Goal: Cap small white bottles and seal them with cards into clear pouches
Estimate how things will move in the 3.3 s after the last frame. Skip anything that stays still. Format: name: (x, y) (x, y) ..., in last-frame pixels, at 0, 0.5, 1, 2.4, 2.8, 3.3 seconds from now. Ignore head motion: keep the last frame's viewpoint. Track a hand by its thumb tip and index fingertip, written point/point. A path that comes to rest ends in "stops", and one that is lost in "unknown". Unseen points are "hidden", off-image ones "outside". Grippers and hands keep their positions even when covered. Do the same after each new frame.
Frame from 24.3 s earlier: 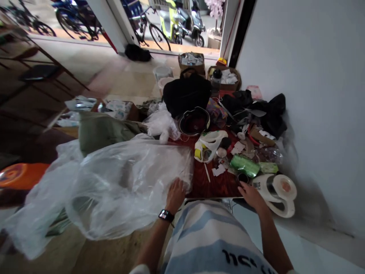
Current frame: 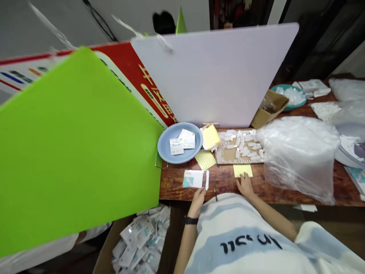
yellow sticker sheet: (243, 170) (244, 170) (244, 170) (237, 174) (225, 185) (226, 183)
small dark tweezers: (216, 195) (216, 195) (216, 195) (280, 204) (293, 198) (304, 210)
left hand: (206, 189)/(207, 189) (221, 185)/(220, 190) (217, 215)/(218, 212) (236, 195)/(235, 185) (239, 200)/(233, 191) (238, 195)/(231, 187)
right hand: (238, 180)/(241, 176) (238, 188)/(238, 182) (237, 205)/(239, 210) (274, 201)/(270, 198) (286, 196)/(281, 193) (296, 206)/(290, 204)

